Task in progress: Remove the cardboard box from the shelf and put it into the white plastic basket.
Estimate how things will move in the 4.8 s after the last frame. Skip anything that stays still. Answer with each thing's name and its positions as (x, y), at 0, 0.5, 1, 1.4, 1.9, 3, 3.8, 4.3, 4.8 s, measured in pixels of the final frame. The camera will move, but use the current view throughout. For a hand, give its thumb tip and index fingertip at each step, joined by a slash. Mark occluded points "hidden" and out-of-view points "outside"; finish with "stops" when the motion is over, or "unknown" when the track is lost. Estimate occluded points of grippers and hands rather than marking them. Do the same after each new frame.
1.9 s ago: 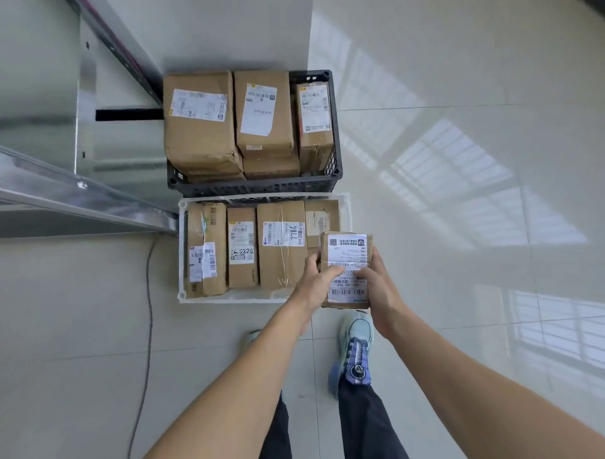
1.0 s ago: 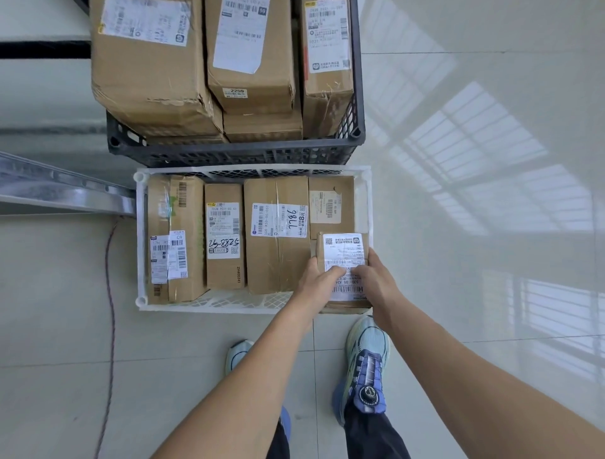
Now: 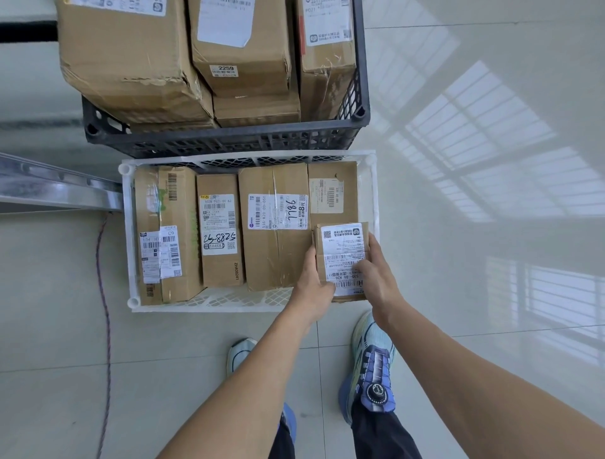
small cardboard box with large white label: (342, 260) (345, 264) (351, 264) (251, 219) (201, 188) (204, 198) (204, 198) (204, 198) hidden
left hand: (329, 288)/(322, 244) (334, 281)/(328, 243) (341, 277)/(326, 237) (241, 235)/(228, 203) (192, 222)/(165, 188) (29, 212)/outside unknown
right hand: (362, 271)/(352, 233) (360, 273)/(352, 238) (357, 269)/(364, 241) (272, 243)/(274, 214) (214, 225)/(224, 183) (124, 139)/(188, 101) unknown

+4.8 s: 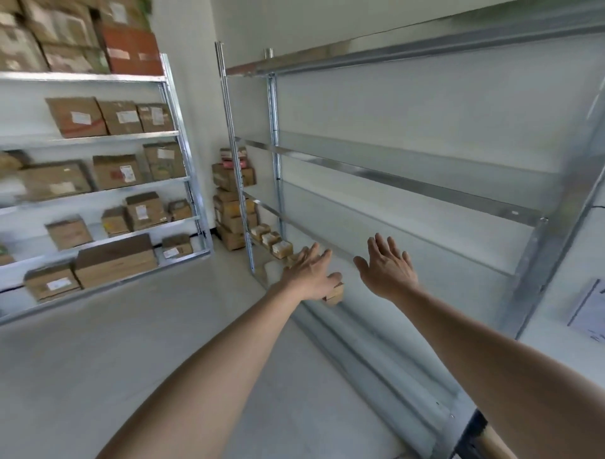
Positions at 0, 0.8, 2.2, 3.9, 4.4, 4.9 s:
left hand: (341, 270)/(328, 246) (270, 224)/(258, 212) (222, 188)/(220, 183) (237, 190)/(241, 193) (247, 201)/(249, 205) (257, 217)/(258, 225)
right hand: (358, 254)/(372, 235) (280, 218)/(286, 206) (228, 186)/(234, 180) (242, 198)/(250, 200) (254, 211)/(258, 217) (260, 221)/(264, 227)

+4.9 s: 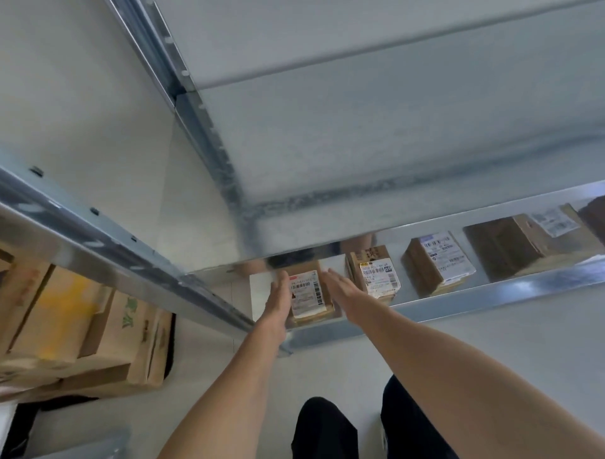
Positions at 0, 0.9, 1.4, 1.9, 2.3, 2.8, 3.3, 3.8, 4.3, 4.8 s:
small cardboard box with red-marked label: (307, 292) (377, 296) outside hidden hidden hidden hidden hidden hidden hidden
left hand: (285, 271)/(294, 283) (350, 271)/(383, 304) outside unknown
right hand: (321, 269)/(325, 267) (406, 289)/(392, 286) outside unknown

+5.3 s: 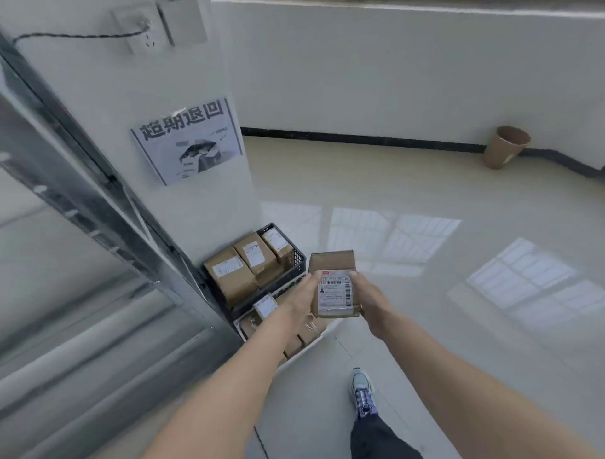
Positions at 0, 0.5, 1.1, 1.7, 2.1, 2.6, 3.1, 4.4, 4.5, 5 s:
small cardboard box with red-marked label: (335, 285) (315, 276) (293, 321) (286, 334) (284, 332) (285, 334) (282, 330) hidden hidden hidden
left hand: (320, 273)/(332, 281) (300, 272)/(312, 276) (285, 316)/(286, 327) (282, 333)/(278, 339) (282, 325)/(275, 336) (282, 334)/(276, 340) (280, 331)/(272, 337) (95, 354)/(7, 367) (11, 455)/outside unknown
right hand: (350, 274)/(337, 282) (320, 264)/(312, 274) (300, 319)/(296, 319) (297, 338)/(290, 330) (293, 338)/(288, 332) (293, 340)/(292, 336) (295, 324)/(297, 315) (109, 327)/(90, 290) (40, 381)/(31, 336) unknown

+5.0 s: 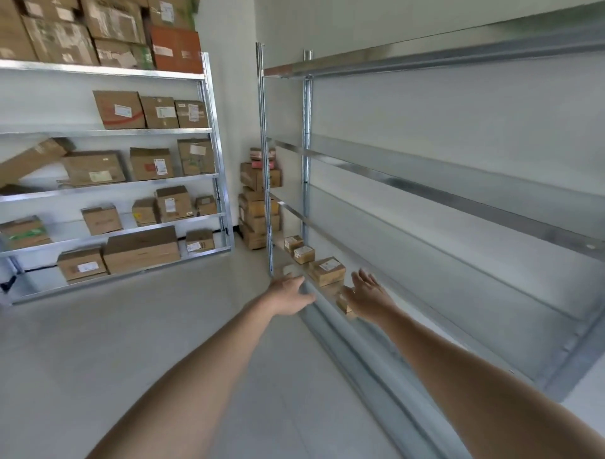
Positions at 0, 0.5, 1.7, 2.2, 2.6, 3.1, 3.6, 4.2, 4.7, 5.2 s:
small printed cardboard box with yellow-marked label: (293, 243) (293, 243) (293, 243) (293, 243) (293, 243) (293, 243) (293, 243) (288, 241) (288, 231) (294, 241)
left hand: (314, 293)/(299, 277) (262, 275)/(253, 266) (244, 210)/(243, 211) (256, 207)/(254, 208) (265, 206)/(265, 208) (274, 214)/(275, 216) (286, 229)/(287, 231) (289, 230)/(289, 234) (286, 219)/(288, 222) (289, 227)/(290, 231)
right hand: (342, 286)/(352, 277) (287, 275)/(297, 264) (261, 218)/(271, 215) (267, 215)/(276, 215) (277, 215)/(284, 218) (284, 218)/(290, 224) (291, 229)/(294, 236) (289, 233)/(289, 235) (286, 225)/(290, 226) (288, 234)/(295, 237)

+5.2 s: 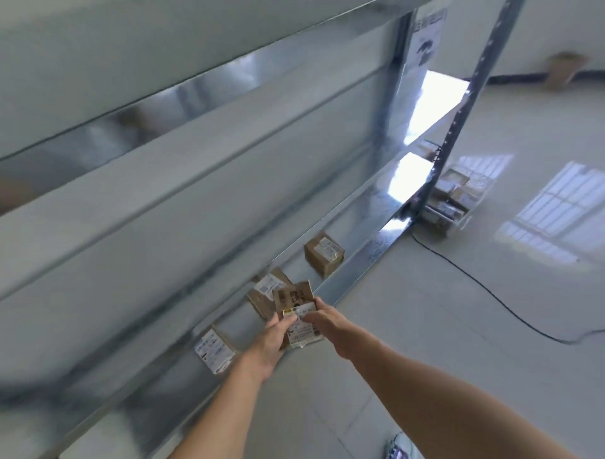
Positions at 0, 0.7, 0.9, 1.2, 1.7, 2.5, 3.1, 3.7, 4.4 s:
small printed cardboard box with yellow-marked label: (298, 315) (481, 231) (500, 213) (524, 171) (543, 141) (576, 106) (542, 96) (514, 124) (488, 171)
left hand: (299, 315)/(305, 311) (503, 226)/(501, 224) (524, 202)/(522, 203) (546, 156)/(525, 164) (563, 125)/(559, 129) (600, 86)/(596, 89) (554, 79)/(552, 81) (525, 110)/(524, 110) (494, 159)/(492, 161)
right hand: (306, 320)/(301, 308) (501, 233)/(493, 226) (518, 210)/(512, 205) (541, 162)/(536, 159) (558, 131)/(552, 129) (593, 96)/(584, 95) (556, 82)/(549, 84) (529, 113)/(518, 115) (501, 162)/(491, 163)

